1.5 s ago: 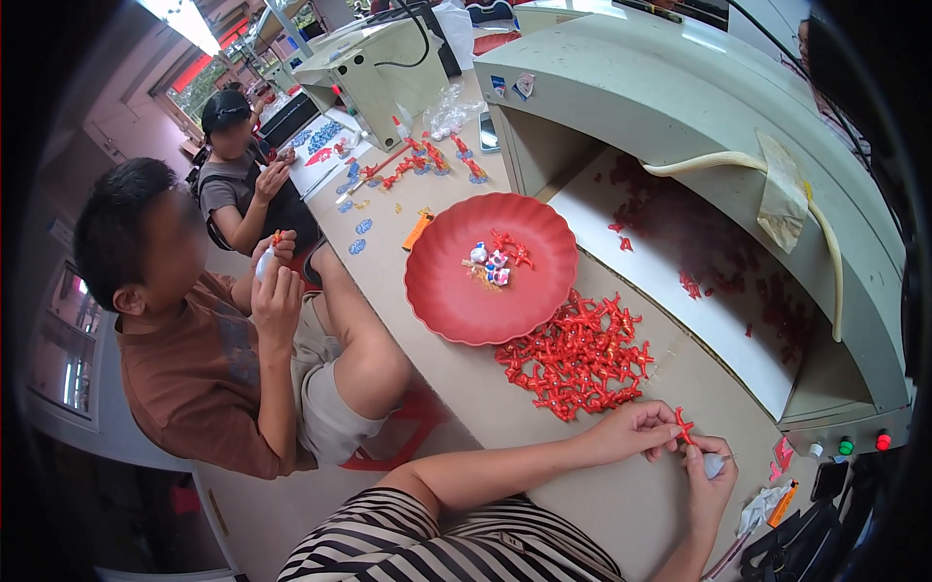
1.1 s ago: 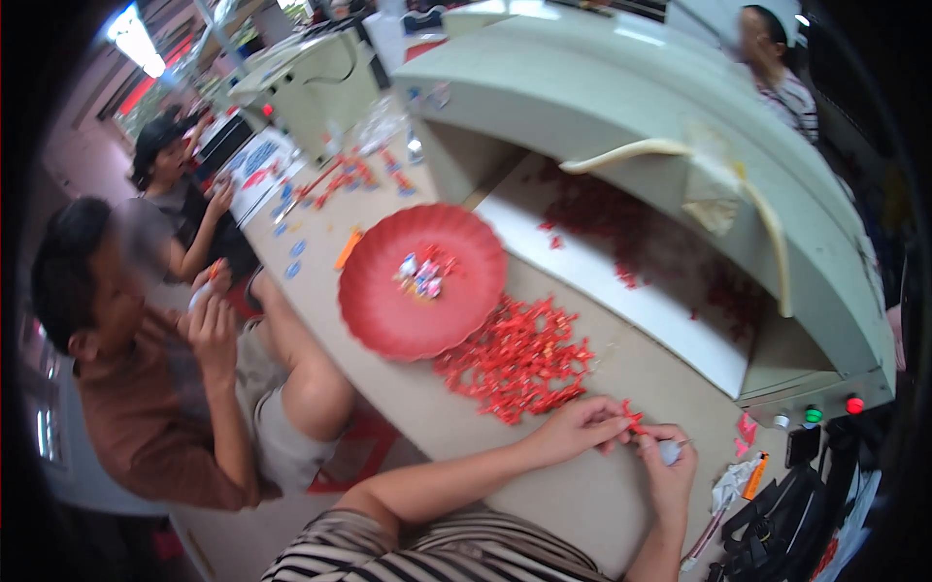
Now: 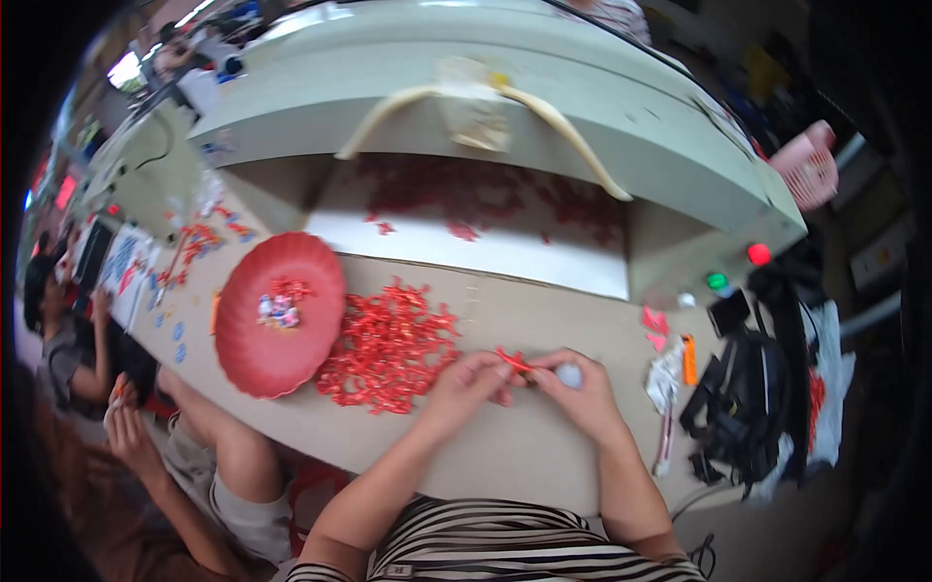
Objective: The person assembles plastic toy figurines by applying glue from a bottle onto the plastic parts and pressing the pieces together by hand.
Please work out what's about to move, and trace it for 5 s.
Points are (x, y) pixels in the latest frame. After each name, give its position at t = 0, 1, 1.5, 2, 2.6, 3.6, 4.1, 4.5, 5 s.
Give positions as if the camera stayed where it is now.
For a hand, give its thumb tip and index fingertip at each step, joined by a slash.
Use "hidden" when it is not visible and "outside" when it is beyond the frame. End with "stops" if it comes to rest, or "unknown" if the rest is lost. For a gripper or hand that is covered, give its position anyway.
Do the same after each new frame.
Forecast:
small white glue bottle: (568, 375) (565, 377) (565, 377) (564, 378) (565, 375) (588, 366) stops
red plastic figurine: (514, 362) (511, 363) (509, 363) (509, 364) (510, 364) (534, 355) stops
left hand: (504, 369)/(514, 369) (500, 371)/(507, 370) (501, 374)/(508, 372) (500, 374)/(507, 372) (508, 371)/(516, 370) (524, 369)/(529, 357) stops
right hand: (540, 376)/(536, 368) (535, 377)/(530, 371) (535, 378)/(530, 372) (534, 379)/(530, 372) (540, 373)/(537, 370) (558, 363)/(556, 358) stops

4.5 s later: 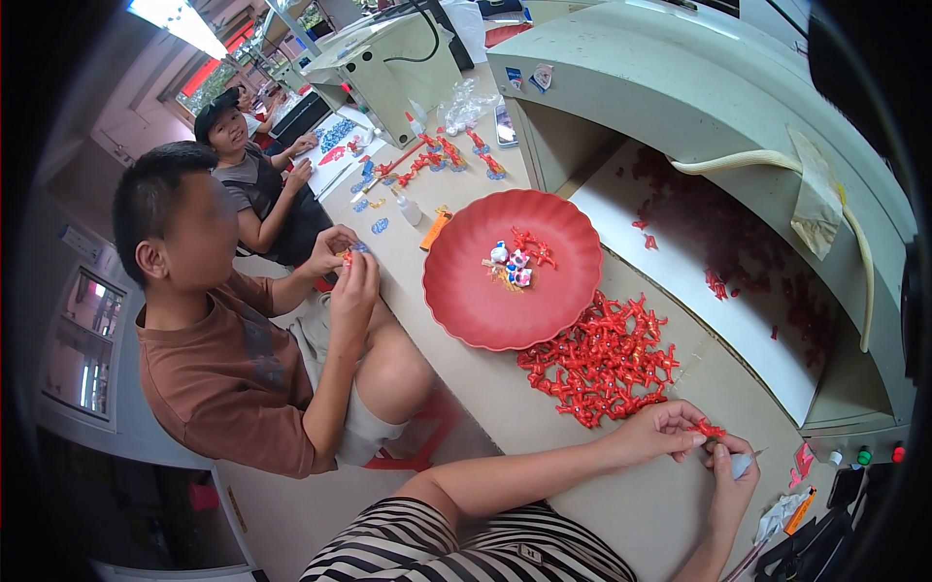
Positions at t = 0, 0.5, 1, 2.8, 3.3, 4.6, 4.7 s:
red plastic figurine: (711, 429) (711, 430) (710, 430) (707, 431) (686, 432) (690, 423) (690, 424)
left hand: (699, 438)/(707, 430) (700, 438)/(706, 430) (700, 438)/(707, 430) (698, 447)/(707, 431) (680, 448)/(688, 424) (684, 431)/(690, 416) (684, 432)/(691, 417)

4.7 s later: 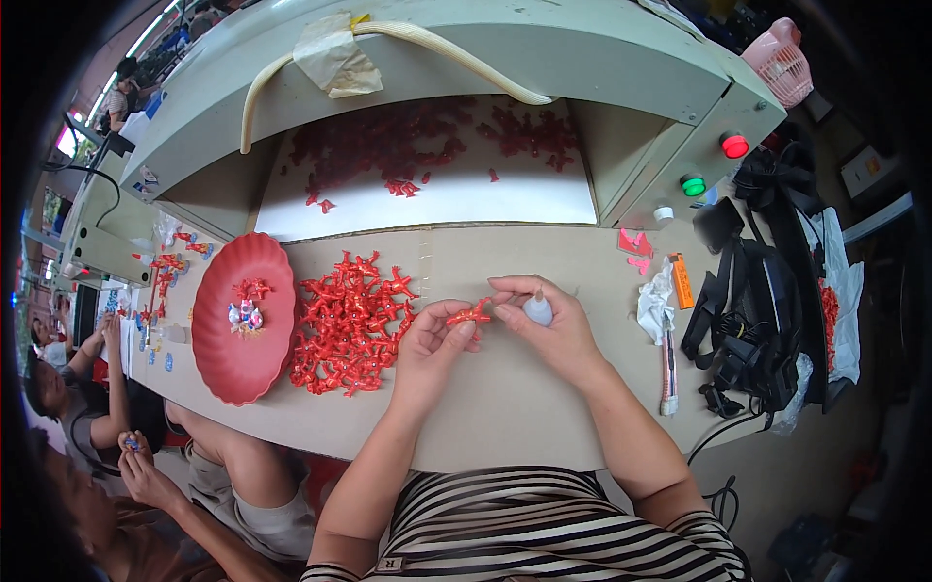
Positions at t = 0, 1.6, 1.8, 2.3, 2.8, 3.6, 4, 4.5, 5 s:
small white glue bottle: (537, 308) (546, 311) (539, 308) (547, 307) (542, 307) (554, 299) (544, 324) (544, 320) (537, 319)
red plastic figurine: (470, 314) (426, 337) (402, 329) hidden hidden hidden hidden hidden hidden
left hand: (468, 326)/(467, 309) (432, 353)/(419, 332) (352, 351)/(334, 335) outside outside (567, 365)/(572, 386) (555, 408)/(576, 420) (543, 370)/(564, 402) (549, 372)/(565, 403)
right hand: (505, 313)/(499, 291) (512, 315)/(507, 301) (509, 312)/(499, 300) (522, 301)/(512, 289) (516, 303)/(506, 290) (524, 297)/(515, 294) (512, 330)/(510, 333) (515, 322)/(522, 328) (510, 320)/(522, 326)

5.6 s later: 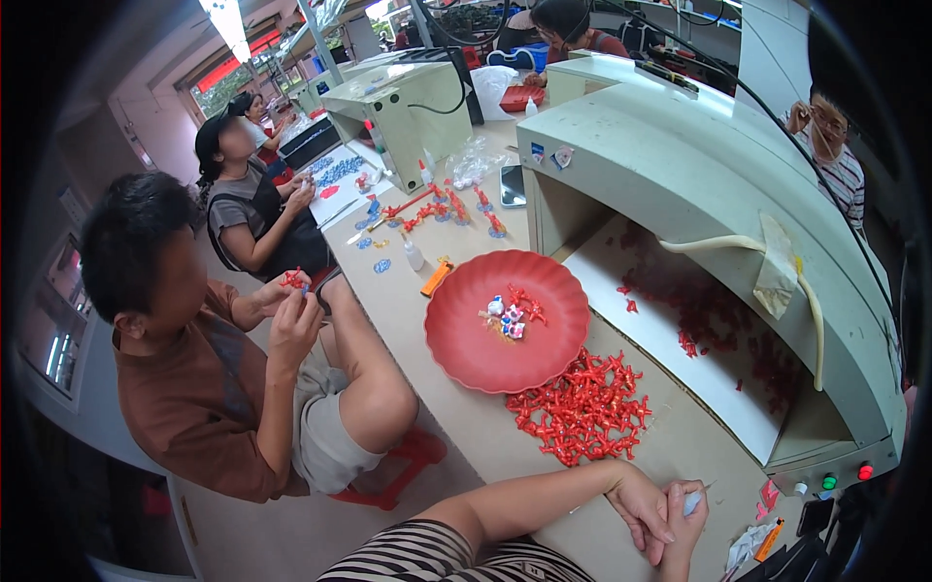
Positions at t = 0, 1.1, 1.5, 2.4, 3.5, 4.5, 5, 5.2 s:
small white glue bottle: (692, 502) (698, 499) (699, 499) (708, 494) (715, 497) stops
left hand: (672, 539)/(656, 561) (680, 527)/(661, 551) (679, 527)/(662, 550) (681, 504)/(668, 525) (705, 520)/(668, 536) stops
right hand: (677, 489)/(677, 496) (688, 484)/(685, 498) (688, 483)/(684, 497) (701, 479)/(691, 486) (708, 483)/(699, 493) stops

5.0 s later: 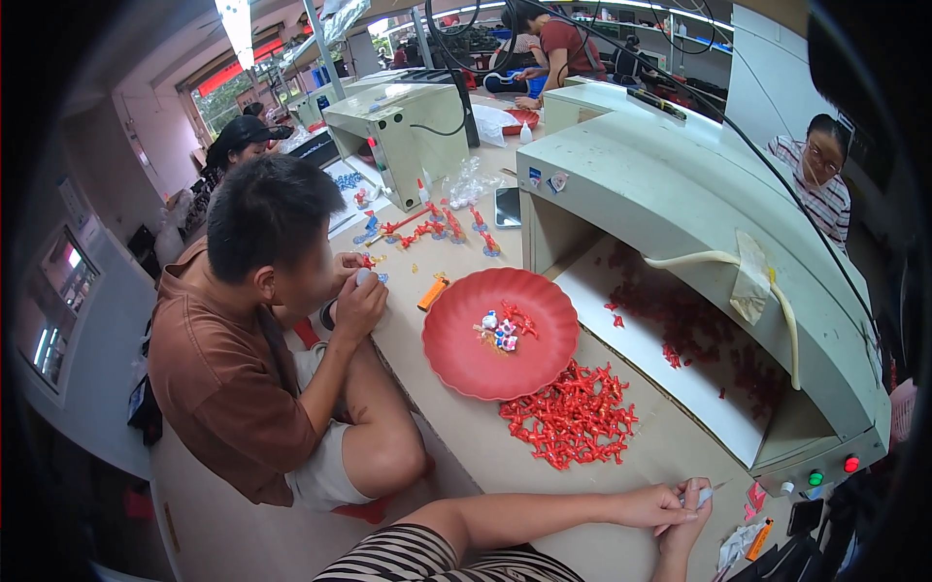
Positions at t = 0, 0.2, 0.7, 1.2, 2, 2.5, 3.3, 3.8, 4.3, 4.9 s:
small white glue bottle: (703, 496) (705, 497) (704, 496) (705, 500) (699, 499) (700, 498) (693, 484) (699, 488) (674, 497) (684, 496)
red plastic figurine: hidden hidden hidden hidden hidden hidden hidden (701, 423) (671, 455) (667, 456)
left hand: (693, 518)/(657, 534) (696, 517)/(659, 533) (695, 518)/(659, 534) (693, 523)/(657, 538) (685, 521)/(653, 532) (689, 521)/(656, 535) (717, 357)/(719, 341) (702, 438)/(704, 426) (671, 465)/(677, 454) (667, 455)/(676, 443)
right hand: (698, 482)/(687, 493) (699, 481)/(689, 492) (700, 481)/(690, 492) (700, 483)/(691, 493) (690, 482)/(681, 490) (693, 482)/(684, 491) (684, 473)/(689, 475) (688, 480)/(704, 472) (659, 491)/(678, 474) (673, 495)/(690, 477)

